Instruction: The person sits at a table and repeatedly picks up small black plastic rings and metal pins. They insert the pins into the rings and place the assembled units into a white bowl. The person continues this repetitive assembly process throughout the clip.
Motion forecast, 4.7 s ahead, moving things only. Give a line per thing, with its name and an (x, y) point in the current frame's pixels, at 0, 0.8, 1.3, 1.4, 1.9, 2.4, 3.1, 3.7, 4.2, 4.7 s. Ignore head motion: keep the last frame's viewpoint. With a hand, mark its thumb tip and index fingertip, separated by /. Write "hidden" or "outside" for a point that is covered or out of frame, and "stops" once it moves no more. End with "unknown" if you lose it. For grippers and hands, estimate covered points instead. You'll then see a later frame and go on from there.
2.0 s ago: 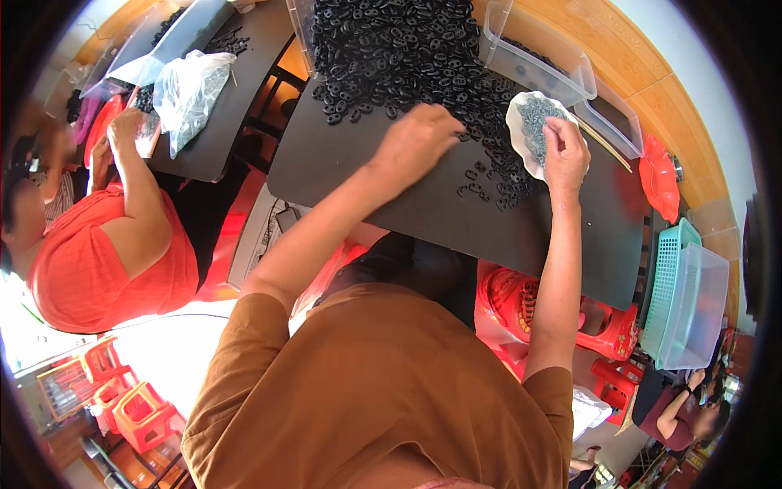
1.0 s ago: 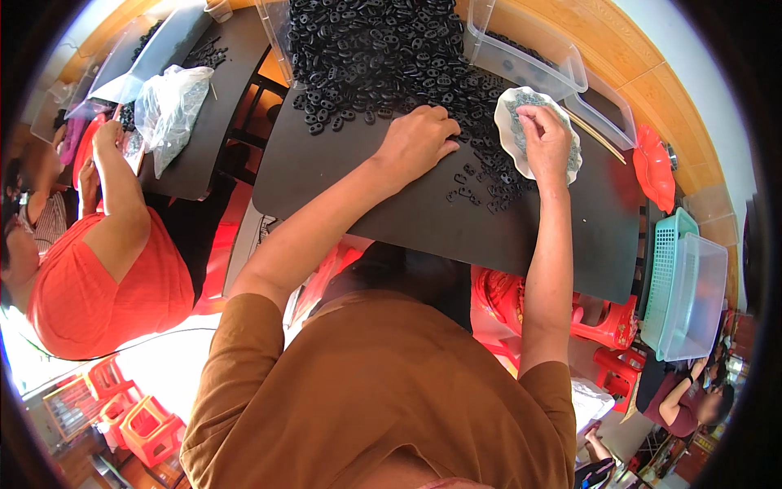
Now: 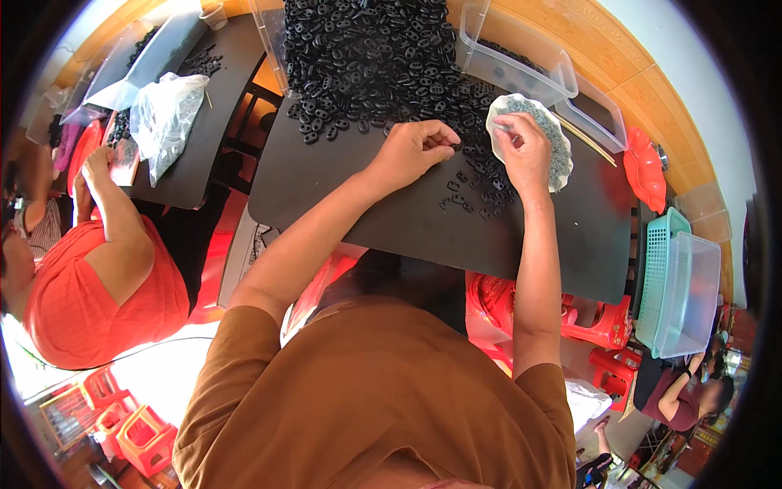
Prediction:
small black plastic insert: (457, 147) (453, 146) (447, 135) (447, 135) (447, 130) stops
left hand: (448, 151)/(453, 142) (445, 149)/(448, 142) (442, 139)/(444, 129) (443, 140)/(445, 130) (442, 135)/(445, 125) (441, 133)/(443, 126) (440, 135)/(439, 123) (441, 138)/(440, 124) (441, 138)/(439, 119) (440, 139)/(436, 125)
right hand: (498, 130)/(499, 122) (517, 144)/(519, 142) (516, 137)/(518, 136) (515, 142)/(516, 142) (519, 128)/(520, 124) (462, 114)/(460, 113) (460, 122)/(461, 116) (454, 124)/(458, 119) (450, 129)/(451, 123) (449, 131)/(446, 126)

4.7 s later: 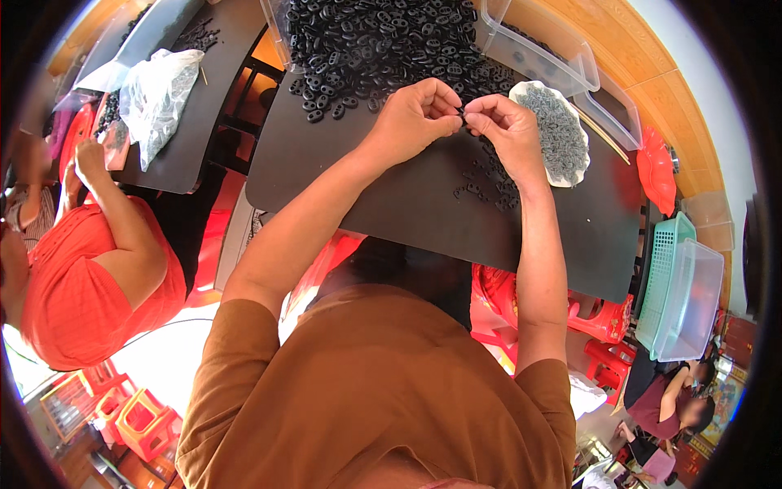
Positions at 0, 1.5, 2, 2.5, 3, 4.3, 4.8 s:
small black plastic insert: (461, 112) (463, 127) (462, 133) (464, 104) hidden (464, 108) (454, 116)
left hand: (457, 123)/(454, 109) (456, 132)/(456, 117) (459, 138)/(457, 122) (458, 107)/(455, 96) (460, 115)/(466, 104) (431, 86)/(434, 77) (406, 123)/(409, 106)
right hand: (467, 116)/(465, 111) (470, 127)/(469, 121) (468, 132)/(465, 128) (470, 111)/(472, 100) (464, 120)/(462, 118) (468, 113)/(467, 103) (459, 120)/(457, 113)

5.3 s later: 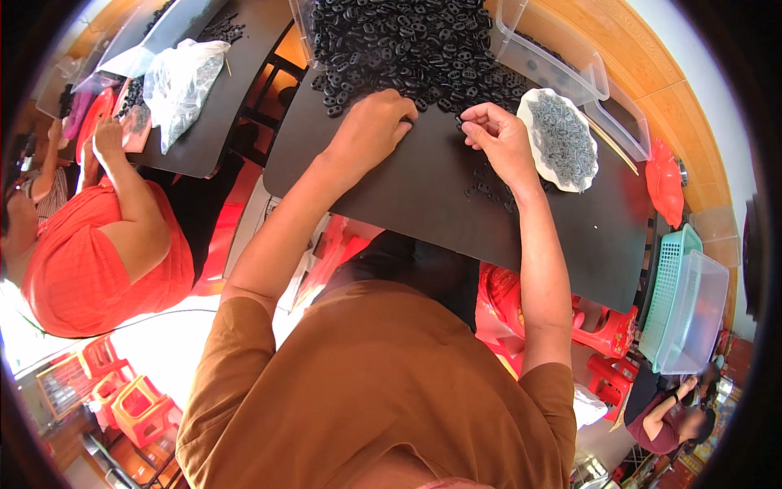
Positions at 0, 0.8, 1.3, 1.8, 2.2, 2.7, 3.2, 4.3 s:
small black plastic insert: (459, 120) (460, 117) (459, 118) (446, 126) (441, 131) (437, 133) stops
black oval plastic ring: (409, 120) (426, 127) (425, 122) (419, 119) (424, 125) (428, 124) (429, 125) (430, 133)
left hand: (403, 125)/(410, 115) (418, 133)/(422, 126) (416, 120)/(418, 113) (414, 123)/(413, 110) (422, 128)/(426, 111) (422, 125)/(428, 114) (420, 124)/(428, 114) (423, 136)/(428, 124)
right hand: (464, 125)/(463, 119) (465, 122)/(463, 115) (463, 122)/(462, 116) (451, 129)/(450, 124) (447, 134)/(445, 129) (442, 137)/(440, 130) (441, 138)/(443, 135) (431, 139)/(439, 133)

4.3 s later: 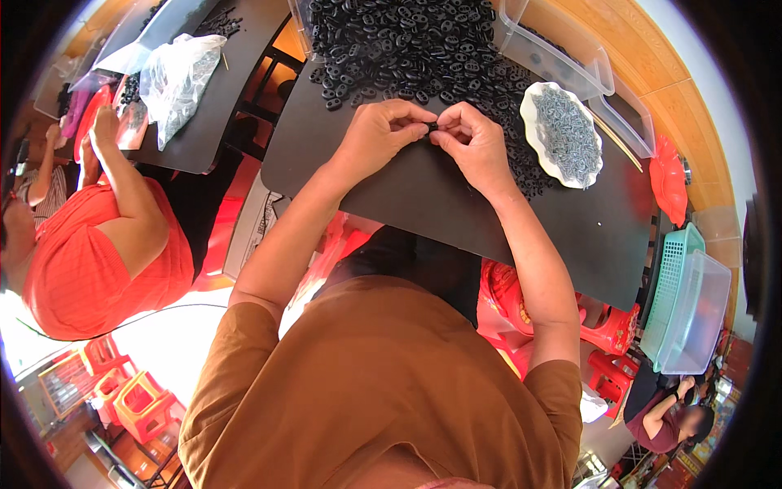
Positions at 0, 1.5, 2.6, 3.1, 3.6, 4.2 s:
black oval plastic ring: (431, 126) (429, 144) (428, 146) hidden hidden hidden
left hand: (424, 129)/(430, 117) (418, 143)/(422, 138) (420, 145)/(422, 142) (419, 133)/(426, 121) (423, 147)/(429, 135) (471, 152)/(473, 137)
right hand: (433, 133)/(441, 127) (438, 149)/(441, 144) (438, 148)/(441, 147) (534, 53)/(535, 53) (502, 161)/(502, 150) (492, 146)/(494, 144)

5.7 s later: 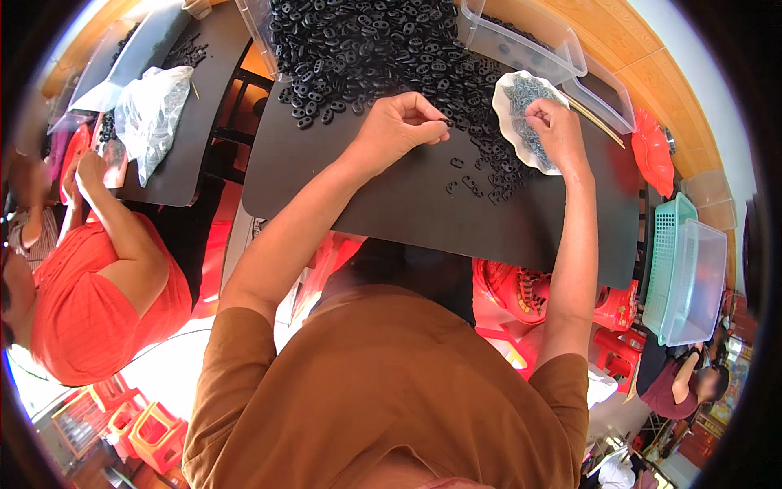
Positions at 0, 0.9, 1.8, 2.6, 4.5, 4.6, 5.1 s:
small black plastic insert: (446, 123) (449, 127) (448, 128) (447, 133) (436, 123) (433, 129) (423, 137)
small metal pin: (527, 116) (452, 127) (451, 129) hidden hidden hidden hidden
left hand: (443, 127)/(437, 122) (443, 132)/(441, 125) (443, 135)/(441, 128) (441, 137)/(437, 133) (356, 110)/(363, 103) (356, 117)/(362, 108) (365, 120)/(367, 104)
right hand: (531, 119)/(531, 116) (458, 128)/(457, 124) (457, 131)/(457, 127) (455, 132)/(454, 128) (443, 129)/(442, 114) (438, 134)/(435, 120) (429, 142)/(429, 129)

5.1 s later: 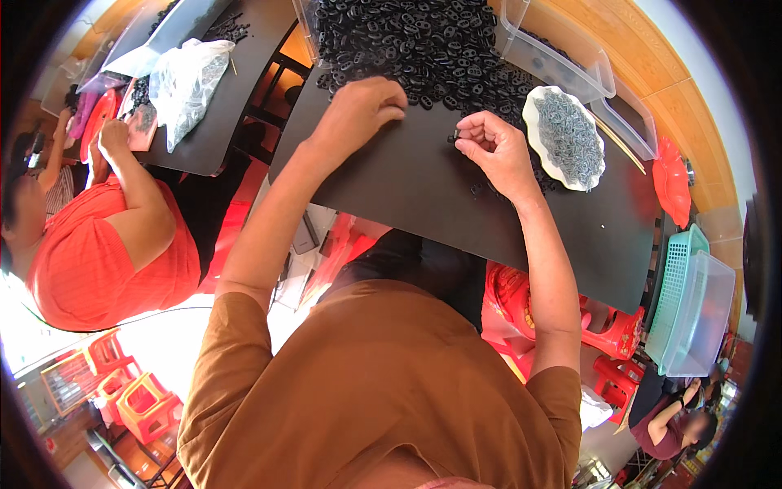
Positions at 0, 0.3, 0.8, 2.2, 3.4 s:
black oval plastic ring: hidden (436, 119) (444, 133) (443, 141) (447, 144)
left hand: (398, 114)/(401, 99) (432, 124)/(435, 115) (437, 136)/(441, 127) (435, 141)/(438, 135) (441, 145)/(441, 139)
right hand: (458, 143)/(459, 130) (455, 148)/(459, 137) (450, 148)/(456, 131) (449, 145)/(453, 139) (453, 148)/(461, 148)

